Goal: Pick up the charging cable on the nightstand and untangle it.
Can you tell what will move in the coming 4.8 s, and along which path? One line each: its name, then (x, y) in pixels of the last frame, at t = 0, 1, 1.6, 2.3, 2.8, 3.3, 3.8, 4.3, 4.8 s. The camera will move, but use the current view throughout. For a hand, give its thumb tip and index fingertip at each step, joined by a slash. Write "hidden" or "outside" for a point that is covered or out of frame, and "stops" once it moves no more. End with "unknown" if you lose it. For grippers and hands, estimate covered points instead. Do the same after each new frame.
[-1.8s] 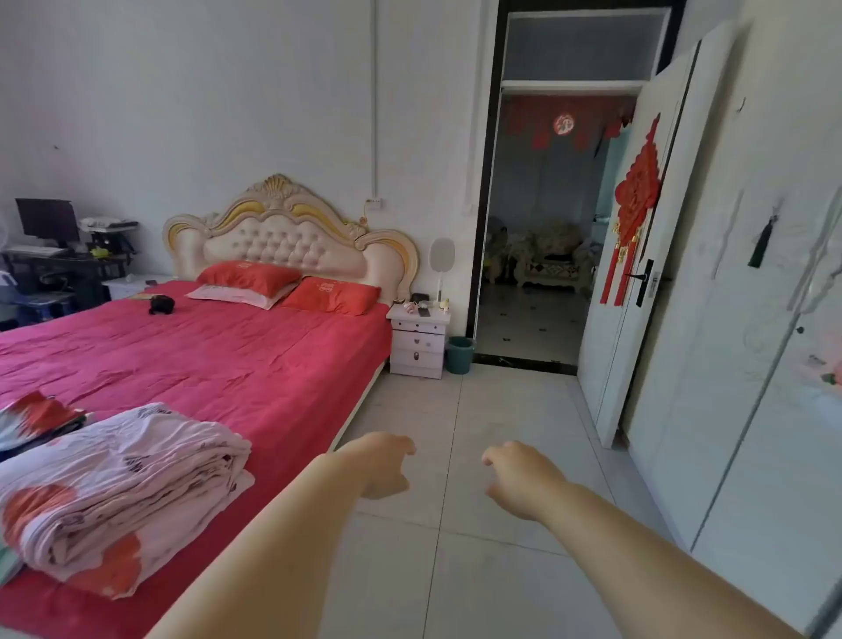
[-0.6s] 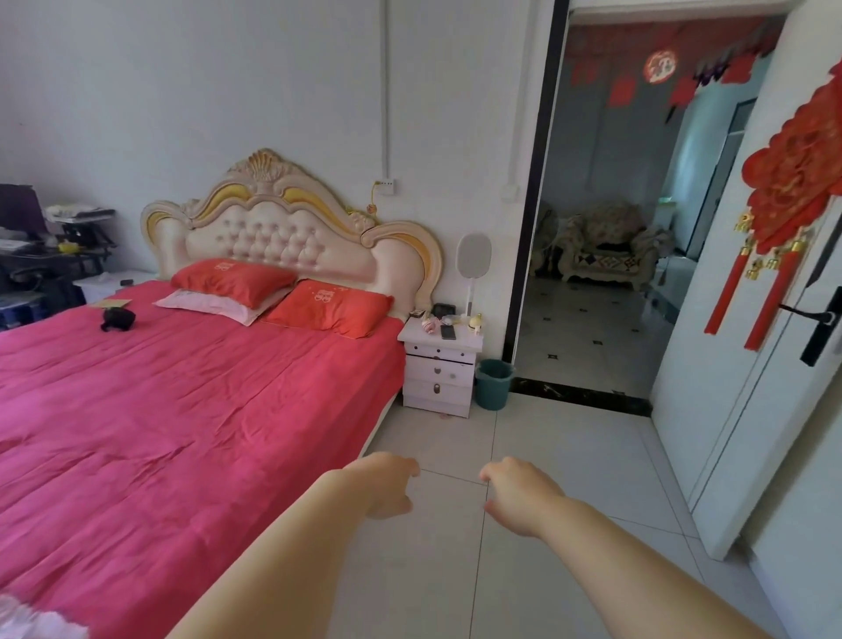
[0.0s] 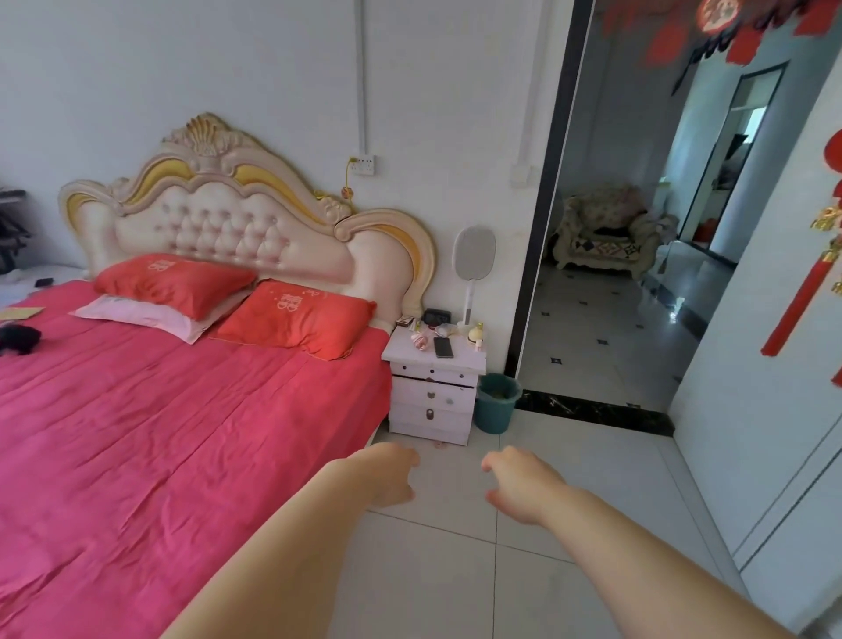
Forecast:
pink charging cable with white plug: (421, 339) (421, 339) (421, 339) (421, 339) (422, 339) (424, 304) (425, 231) (429, 211) (427, 202)
left hand: (406, 484)/(411, 455) (431, 317)/(434, 311) (422, 293)/(423, 291) (415, 317)/(414, 318) (425, 334)/(414, 336) (428, 304)/(422, 301) (427, 234)/(421, 232) (428, 210)/(426, 211) (427, 202)/(423, 199)
right hand: (492, 486)/(485, 469) (468, 321)/(466, 323) (446, 295)/(446, 295) (433, 317)/(433, 318) (424, 340)/(427, 334) (425, 305)/(425, 297) (437, 232)/(435, 221) (439, 209)/(436, 199) (436, 209)/(435, 204)

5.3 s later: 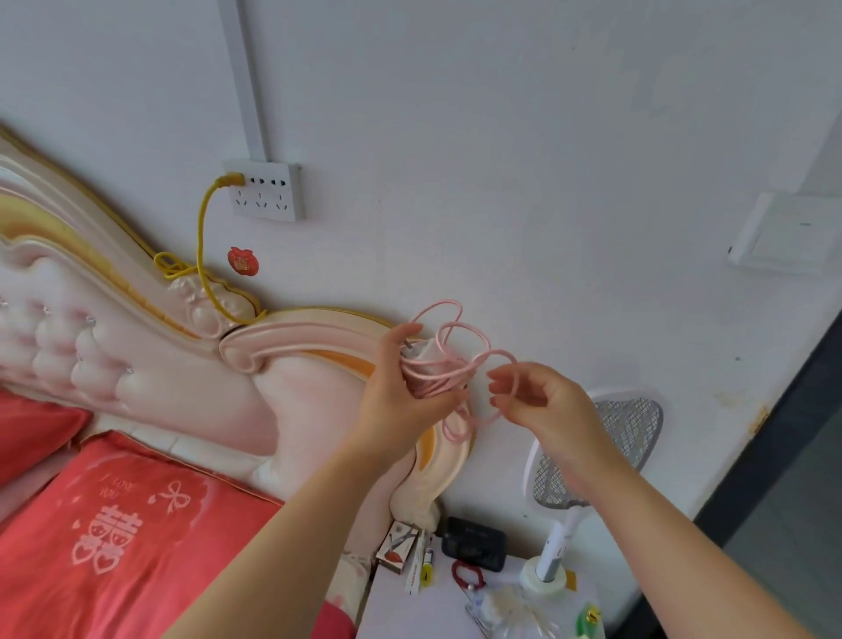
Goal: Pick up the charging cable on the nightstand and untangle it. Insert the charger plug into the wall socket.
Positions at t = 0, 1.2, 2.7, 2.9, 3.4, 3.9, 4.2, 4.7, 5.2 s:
left hand: (464, 395)/(427, 328) (463, 411)/(422, 315) (471, 380)/(444, 320) (463, 415)/(453, 332) (461, 415)/(453, 350) (456, 407)/(432, 321) (403, 339)/(394, 313) (427, 365)/(420, 335) (407, 333)/(399, 284)
right hand: (489, 398)/(486, 375) (435, 396)/(442, 367) (447, 390)/(441, 383) (450, 399)/(448, 398) (469, 371)/(468, 353) (451, 358)/(451, 328) (450, 360)/(455, 329) (447, 361)/(461, 309) (434, 365)/(458, 296)

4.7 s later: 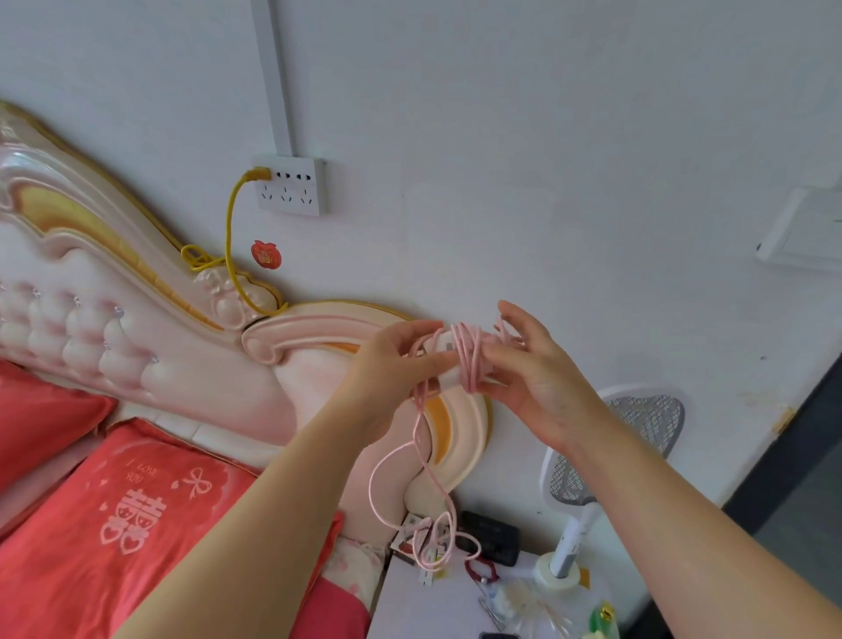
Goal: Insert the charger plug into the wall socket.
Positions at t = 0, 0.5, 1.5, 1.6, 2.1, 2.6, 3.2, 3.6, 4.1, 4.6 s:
pink charging cable with white plug: (464, 358) (466, 342) (472, 341) (469, 342) (461, 349) (453, 353) (440, 362) (442, 371) (445, 370) (451, 362)
left hand: (454, 355)/(446, 327) (437, 323)/(429, 275) (461, 344)/(469, 277) (463, 344)/(461, 274) (438, 348)/(445, 282) (434, 323)/(424, 265) (430, 351)/(433, 286) (420, 346)/(426, 286) (425, 354)/(444, 304) (412, 343)/(416, 296)
right hand: (474, 352)/(487, 302) (462, 355)/(486, 288) (476, 335)/(476, 303) (474, 334)/(478, 306) (470, 346)/(484, 300) (484, 393)/(461, 357) (437, 366)/(434, 320) (481, 386)/(461, 341) (429, 378)/(428, 331) (479, 365)/(471, 354)

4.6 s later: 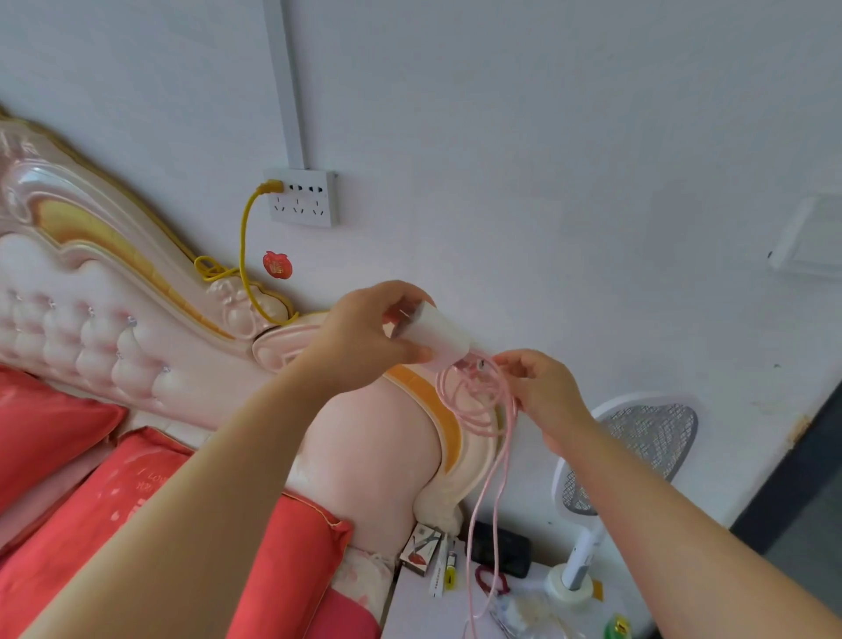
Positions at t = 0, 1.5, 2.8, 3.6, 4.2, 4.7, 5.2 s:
pink charging cable with white plug: (464, 372) (459, 347) (440, 330) (458, 326) (456, 316) (465, 300) (405, 277)
left hand: (427, 352)/(431, 307) (397, 330)/(384, 291) (392, 334)/(397, 294) (407, 330)/(415, 291) (437, 304)/(429, 253) (455, 265)/(452, 251) (414, 255)/(393, 243)
right hand: (491, 374)/(484, 363) (494, 357)/(489, 360) (526, 304)/(504, 316) (494, 332)/(486, 342) (464, 339)/(468, 308) (468, 319)/(450, 318) (421, 298)/(416, 293)

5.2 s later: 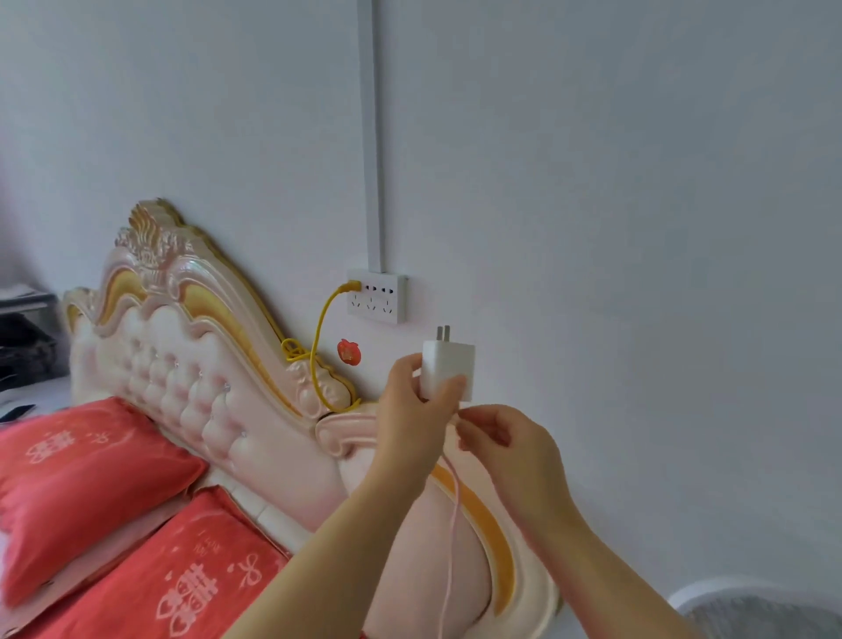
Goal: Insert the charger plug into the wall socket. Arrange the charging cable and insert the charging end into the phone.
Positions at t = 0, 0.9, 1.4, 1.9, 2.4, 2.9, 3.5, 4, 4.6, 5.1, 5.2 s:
pink charging cable with white plug: (447, 391) (373, 310) (381, 297) (355, 371) (348, 409) (348, 409) (348, 409) outside outside outside outside
left hand: (456, 374)/(437, 358) (377, 306)/(367, 293) (380, 293)/(372, 295) (379, 292)/(375, 289) (430, 381)/(428, 351) outside/(493, 634) outside outside outside outside outside
right hand: (458, 420)/(453, 414) (440, 313)/(436, 283) (440, 311)/(433, 280) (447, 317)/(435, 287) (477, 442)/(474, 420) outside outside outside outside outside outside

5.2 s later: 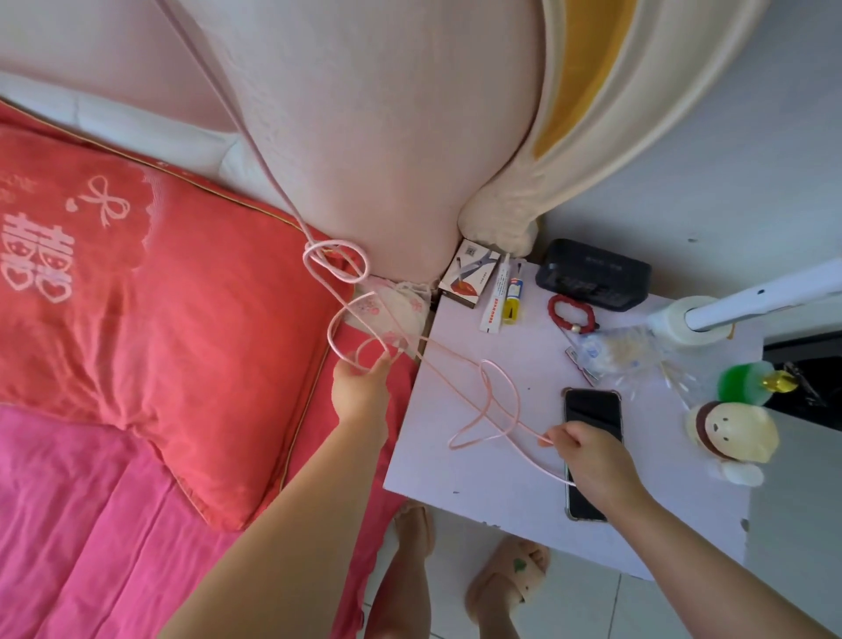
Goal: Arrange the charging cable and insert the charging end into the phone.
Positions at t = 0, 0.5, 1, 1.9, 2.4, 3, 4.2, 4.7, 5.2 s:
pink charging cable with white plug: (384, 329) (451, 317) (491, 316) (518, 324) (607, 326) (538, 334) (510, 368) (502, 342) (482, 310)
left hand: (389, 352)/(373, 359) (455, 359)/(468, 362) (472, 347)/(483, 358) (370, 303)/(374, 305) (548, 404)/(571, 401) (578, 415)/(564, 435) (510, 400)/(539, 379) (490, 347)/(501, 348) (469, 311)/(511, 275)
right hand: (551, 426)/(539, 439) (501, 354)/(482, 376) (523, 343)/(519, 342) outside (782, 381)/(755, 392) (631, 308)/(581, 332) (539, 363)/(534, 345) (526, 377)/(534, 362) (520, 368)/(517, 289)

